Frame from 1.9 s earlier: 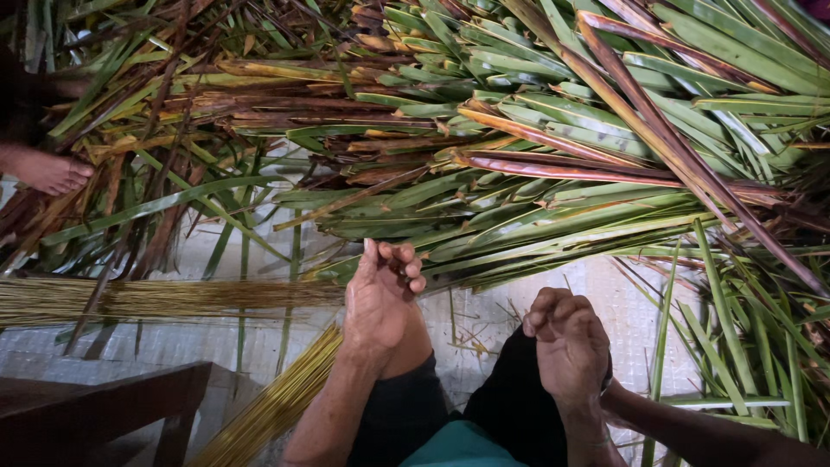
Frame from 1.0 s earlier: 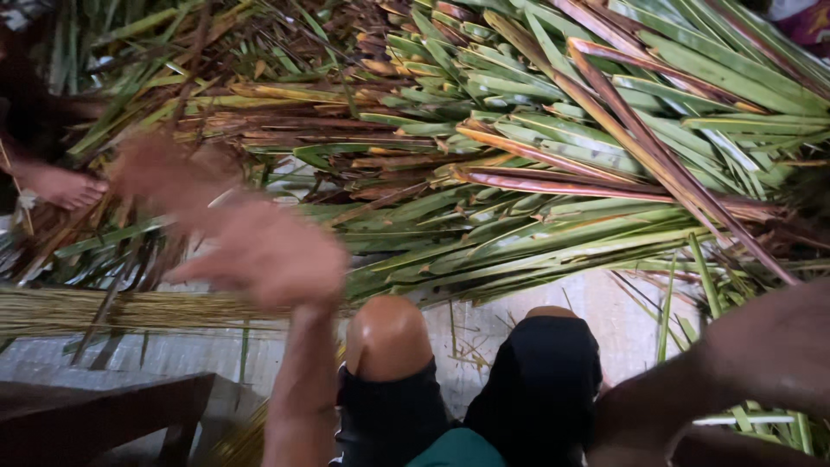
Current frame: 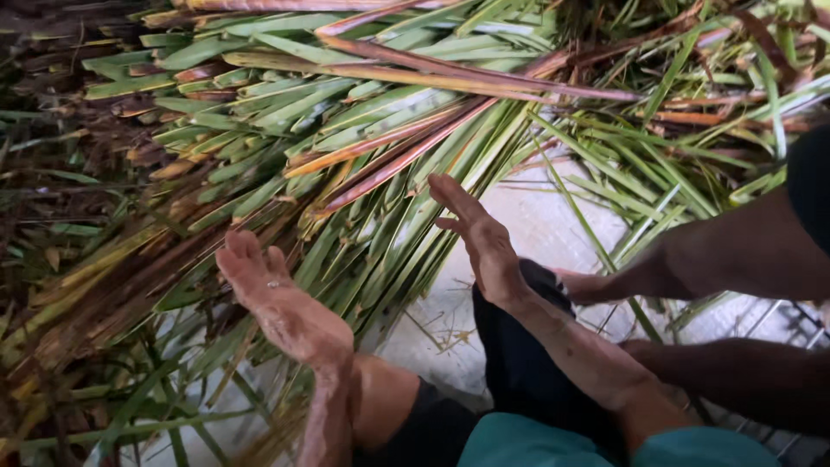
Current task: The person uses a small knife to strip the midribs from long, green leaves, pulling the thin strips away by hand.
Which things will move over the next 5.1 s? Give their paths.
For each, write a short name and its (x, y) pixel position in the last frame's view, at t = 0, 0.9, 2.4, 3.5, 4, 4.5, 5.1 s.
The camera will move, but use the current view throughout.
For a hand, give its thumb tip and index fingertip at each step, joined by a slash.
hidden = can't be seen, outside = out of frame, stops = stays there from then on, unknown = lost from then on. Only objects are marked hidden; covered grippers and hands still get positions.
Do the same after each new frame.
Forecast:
long green palm leaf (midrib): hidden hidden outside outside (505, 49) (532, 64) (486, 130)
left hand: (268, 326)/(219, 267) (281, 366)/(272, 359) (380, 216)/(379, 207) (362, 158)/(375, 163) unknown
right hand: (479, 228)/(442, 183) (464, 165)/(468, 155) (432, 63)/(439, 70) (468, 51)/(468, 52) (452, 199)/(463, 185) (495, 177)/(492, 164) (425, 243)/(422, 247)

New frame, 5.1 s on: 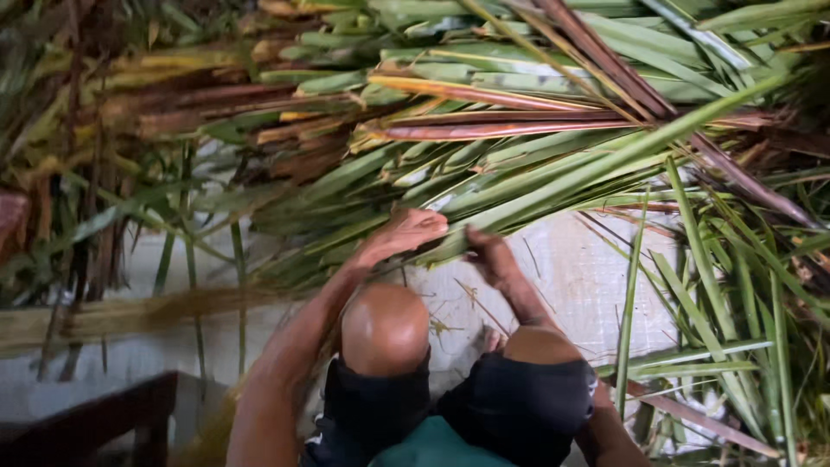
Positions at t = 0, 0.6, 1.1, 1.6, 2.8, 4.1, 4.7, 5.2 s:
small knife with dark handle: hidden (218, 189) (218, 189) (292, 200) (558, 241) (544, 295) (544, 298) (639, 305)
long green palm leaf (midrib): (612, 156) (536, 160) (561, 143) (537, 231) (639, 181) (677, 217) (679, 239) (703, 287)
left hand: (451, 234)/(452, 234) (453, 245)/(458, 256) (454, 264)/(446, 269) (168, 388)/(202, 338) (531, 258)/(523, 265) (570, 252)/(557, 266) (571, 260)/(562, 265) (491, 286)/(484, 288)
right hand: (470, 229)/(465, 230) (476, 234)/(471, 231) (449, 254)/(462, 262) (311, 256)/(261, 250) (549, 226)/(552, 232) (571, 284)/(548, 289) (575, 285)/(557, 289) (694, 281)/(678, 282)

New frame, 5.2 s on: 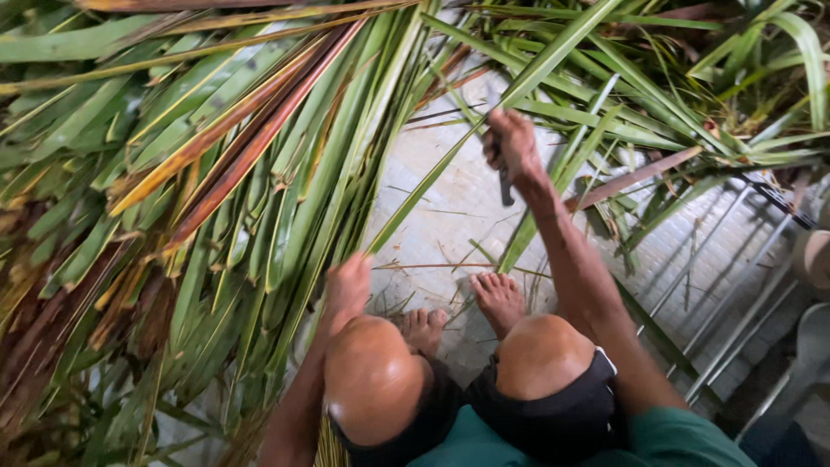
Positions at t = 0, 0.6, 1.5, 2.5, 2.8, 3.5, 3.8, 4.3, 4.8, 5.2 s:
small knife with dark handle: (501, 153) (637, 60) (434, 179) (480, 174) (421, 220) (431, 231) (427, 230) (480, 175) (465, 192) (524, 154)
long green palm leaf (midrib): (493, 114) (195, 195) (420, 99) (354, 117) (399, 130) (442, 131) (436, 122) (443, 161) (451, 143) (435, 187)
left hand: (373, 260)/(373, 266) (224, 339)/(209, 335) (415, 185)/(416, 193) (363, 192)/(375, 194) (388, 206)/(398, 212) (399, 233)/(402, 241) (401, 224)/(407, 230) (372, 273)/(375, 285) (394, 252)/(389, 261) (323, 304)/(323, 314)
right hand: (492, 111)/(486, 121) (645, 32)/(636, 37) (404, 171)/(415, 181) (475, 156)/(477, 164) (414, 214)/(396, 195) (424, 233)/(409, 216) (421, 230)/(406, 211) (472, 160)/(466, 139) (456, 175)/(451, 157) (526, 134)/(526, 112)

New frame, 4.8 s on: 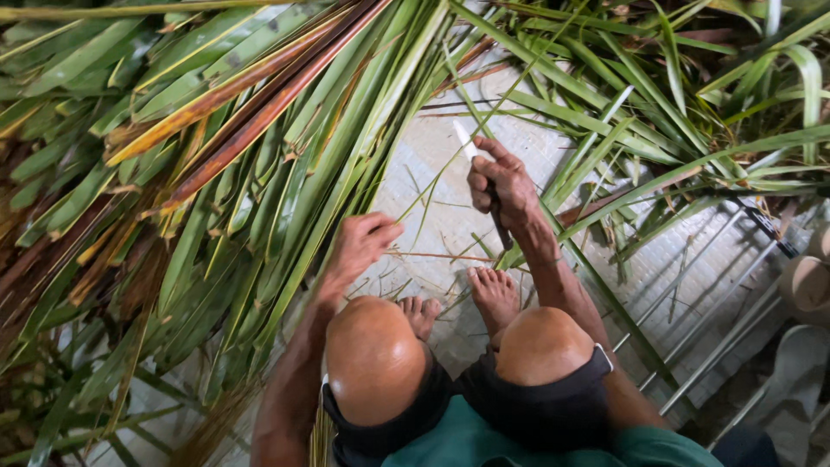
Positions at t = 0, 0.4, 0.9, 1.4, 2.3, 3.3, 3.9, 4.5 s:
small knife with dark handle: (484, 182) (547, 150) (567, 142) (474, 174) (446, 216) (489, 198) (503, 171) (599, 141)
long green palm leaf (midrib): (477, 130) (452, 174) (399, 141) (474, 121) (470, 138) (463, 140) (463, 152) (311, 172)
left hand: (406, 234)/(400, 243) (327, 280)/(325, 290) (311, 225)/(319, 219) (406, 206)/(408, 203) (416, 215)/(414, 219) (398, 224)/(401, 224) (395, 227)/(396, 225) (257, 247)/(262, 256)
right hand: (477, 163)/(475, 144) (552, 130)/(555, 108) (585, 121)/(568, 135) (465, 166)/(458, 142) (443, 219)/(425, 196) (472, 173)/(467, 149) (499, 149)/(498, 125) (606, 110)/(616, 87)

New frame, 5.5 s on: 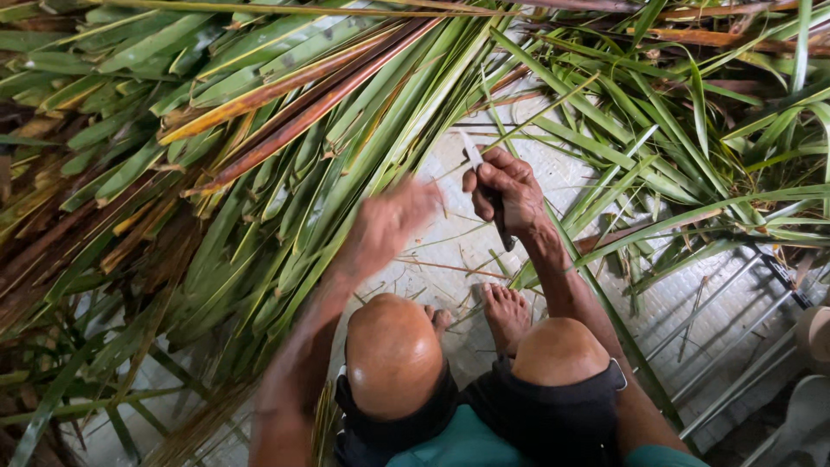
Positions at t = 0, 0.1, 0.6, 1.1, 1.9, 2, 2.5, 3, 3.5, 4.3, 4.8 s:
small knife with dark handle: (488, 189) (489, 200) (475, 208) (544, 185) (500, 228) (489, 227) (550, 184) (552, 201) (470, 225) (496, 231) (507, 222)
long green palm leaf (midrib): (519, 127) (522, 126) (497, 112) (497, 160) (487, 146) (487, 147) (504, 171) (490, 178) (484, 156) (471, 171) (467, 191)
left hand: (433, 218)/(436, 233) (431, 190)/(438, 191) (445, 196)/(449, 206) (429, 234)/(433, 240) (443, 209)/(449, 211) (450, 211)/(456, 216) (435, 234)/(440, 242) (432, 233)/(434, 238) (445, 215)/(449, 219) (429, 228)/(437, 231) (419, 236)/(422, 252)
right hand: (484, 177)/(475, 166) (483, 184)/(474, 177) (470, 201)/(459, 175) (541, 159)/(538, 129) (487, 216)/(473, 179) (475, 214)/(461, 185) (552, 157)/(555, 121) (548, 167)/(538, 158) (463, 221)/(450, 194) (484, 221)/(474, 188) (497, 205)/(486, 176)

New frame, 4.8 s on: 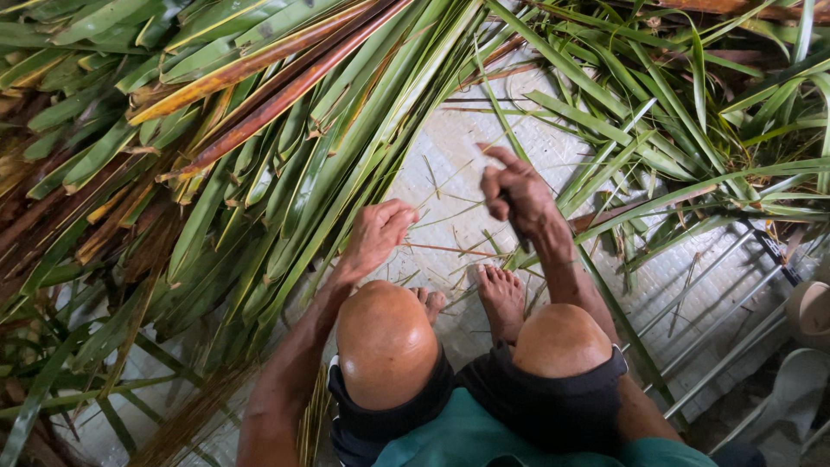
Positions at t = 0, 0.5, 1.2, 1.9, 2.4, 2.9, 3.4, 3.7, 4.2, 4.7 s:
small knife with dark handle: (506, 201) (512, 165) (502, 189) (499, 184) (467, 207) (539, 164) (684, 168) (525, 187) (478, 201) (477, 215)
long green palm leaf (midrib): (464, 169) (436, 144) (470, 111) (460, 166) (467, 156) (456, 213) (185, 265) (206, 305) (280, 338) hidden
left hand: (414, 217)/(417, 234) (401, 185)/(398, 197) (437, 150)/(449, 155) (428, 200)/(436, 210) (435, 204)/(444, 210) (368, 254)/(373, 264) (231, 289)/(237, 293) (281, 299)/(290, 295) (354, 289)/(364, 294) (290, 370)/(293, 370)
right hand: (495, 183)/(484, 153) (487, 179)/(496, 174) (498, 165)/(483, 162) (496, 169)/(487, 142) (463, 200)/(454, 173) (537, 147)/(538, 121) (694, 142)/(708, 130) (510, 148)/(510, 146) (460, 177)/(460, 181) (460, 182)/(458, 188)

